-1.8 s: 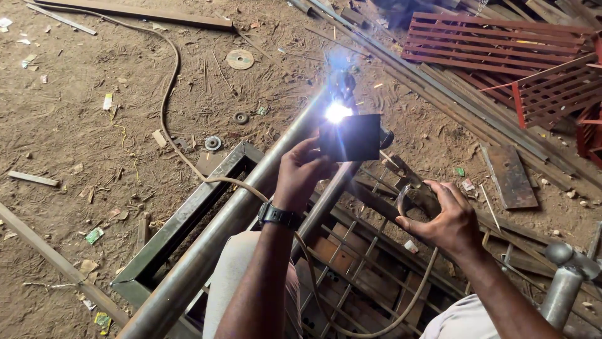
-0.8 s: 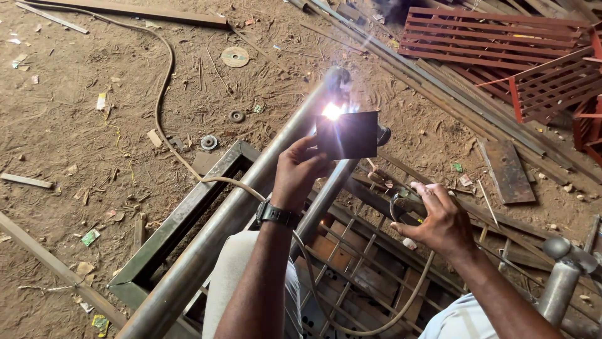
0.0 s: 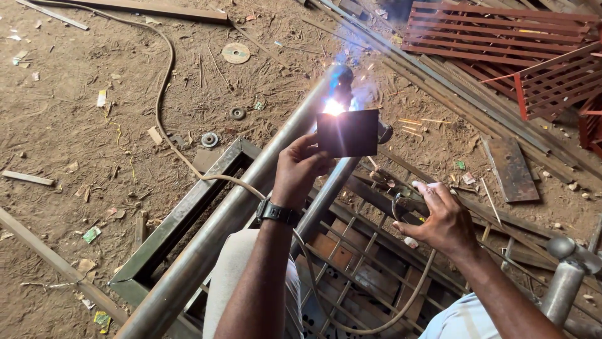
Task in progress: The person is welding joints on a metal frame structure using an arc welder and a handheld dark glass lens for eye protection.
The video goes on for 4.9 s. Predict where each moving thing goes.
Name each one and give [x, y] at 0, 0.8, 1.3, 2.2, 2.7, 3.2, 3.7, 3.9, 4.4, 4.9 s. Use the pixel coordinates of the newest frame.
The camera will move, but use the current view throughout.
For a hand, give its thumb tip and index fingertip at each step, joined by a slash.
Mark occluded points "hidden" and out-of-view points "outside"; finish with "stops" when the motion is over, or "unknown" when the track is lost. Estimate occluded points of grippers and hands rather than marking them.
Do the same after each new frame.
welding electrode holder with rod and cable: [409, 200] [411, 197] [413, 195] [417, 191] [416, 188] [416, 189] [415, 191] [415, 190] [413, 193] [411, 195]
right hand: [398, 226]/[419, 182] [401, 224]/[418, 181] [402, 222]/[423, 179] [405, 219]/[424, 179] [402, 218]/[427, 176] [401, 218]/[430, 174] [401, 219]/[427, 176] stops

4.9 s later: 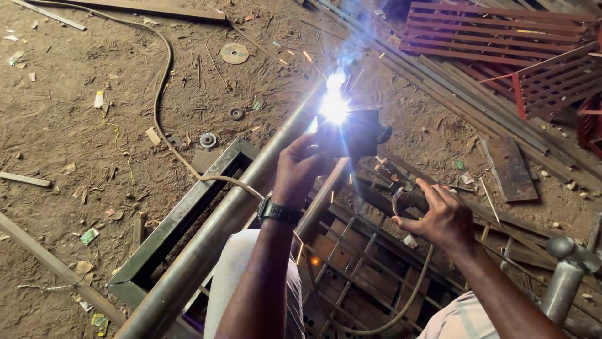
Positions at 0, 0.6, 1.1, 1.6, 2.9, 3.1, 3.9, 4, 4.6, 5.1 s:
welding electrode holder with rod and cable: [409, 195] [409, 194] [409, 194] [404, 197] [407, 197] [406, 196] [414, 185] [416, 182] stops
right hand: [396, 220]/[421, 179] [396, 218]/[420, 177] [395, 217]/[420, 177] [392, 220]/[414, 177] [392, 220]/[414, 177] [392, 219]/[415, 177] [394, 215]/[421, 177] [397, 210]/[423, 175] [401, 208]/[424, 179] [400, 205]/[422, 179]

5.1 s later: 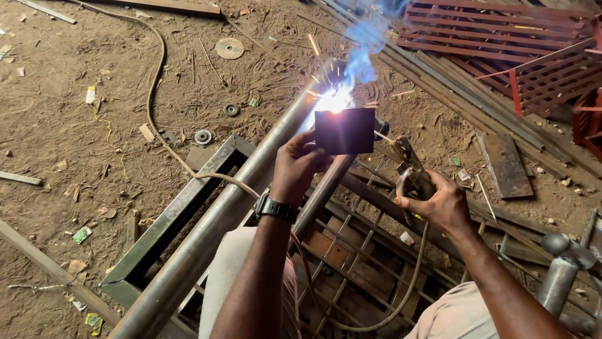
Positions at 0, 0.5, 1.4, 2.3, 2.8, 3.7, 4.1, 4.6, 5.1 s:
dark rectangular welding glass: [344, 131] [339, 127] [337, 124] [344, 129] [336, 121] [351, 129] stops
welding electrode holder with rod and cable: [416, 175] [415, 174] [416, 175] [410, 180] [400, 179] [411, 180] stops
right hand: [398, 201]/[420, 175] [397, 201]/[419, 179] [398, 201]/[424, 174] [393, 205]/[420, 173] [379, 203]/[410, 165] [391, 203]/[421, 166] [390, 205]/[420, 168] stops

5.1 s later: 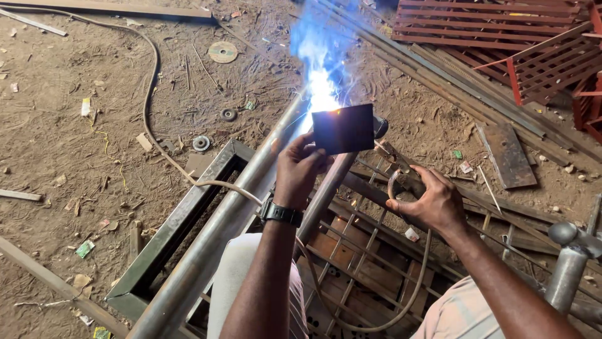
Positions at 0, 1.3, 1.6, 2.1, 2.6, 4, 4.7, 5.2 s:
dark rectangular welding glass: [343, 129] [339, 122] [339, 122] [346, 125] [348, 127] [353, 133] stops
left hand: [323, 150]/[323, 134] [318, 144]/[318, 129] [319, 144]/[317, 128] [325, 147]/[323, 126] [326, 148]/[323, 128] [329, 153]/[331, 133] [332, 155]/[332, 140] [331, 154]/[333, 144]

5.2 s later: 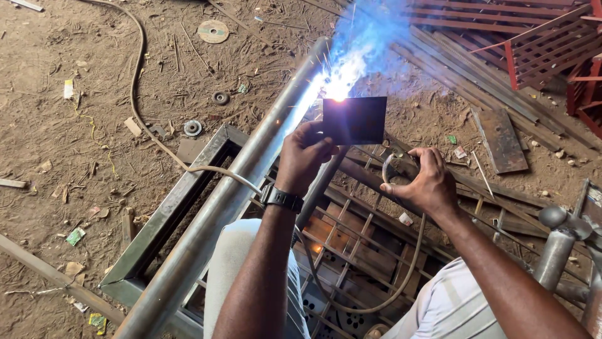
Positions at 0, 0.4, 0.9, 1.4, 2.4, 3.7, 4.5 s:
dark rectangular welding glass: [355, 121] [354, 120] [355, 120] [288, 99] [261, 101] [368, 138] [342, 117]
welding electrode holder with rod and cable: [402, 165] [401, 165] [400, 169] [437, 146] [443, 152] [432, 150] [442, 148]
left hand: [330, 139]/[332, 129] [330, 139]/[333, 128] [331, 138]/[333, 126] [286, 125]/[280, 117] [268, 131]/[258, 123] [339, 154]/[343, 143] [324, 139]/[321, 126]
right hand: [384, 188]/[416, 153] [384, 188]/[413, 153] [385, 190]/[413, 156] [414, 165]/[455, 145] [432, 182]/[461, 137] [420, 185]/[444, 135] [431, 174]/[456, 135]

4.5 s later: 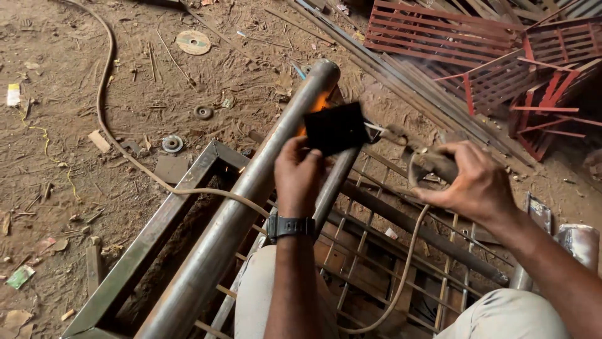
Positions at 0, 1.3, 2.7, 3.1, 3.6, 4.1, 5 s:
dark rectangular welding glass: [336, 128] [373, 150] [300, 115] [296, 114] [342, 126] [369, 147] [370, 147]
left hand: [318, 150]/[313, 136] [347, 166]/[349, 153] [298, 142]/[289, 133] [295, 142]/[289, 134] [325, 151]/[323, 138] [345, 163]/[346, 149] [346, 164]/[346, 151]

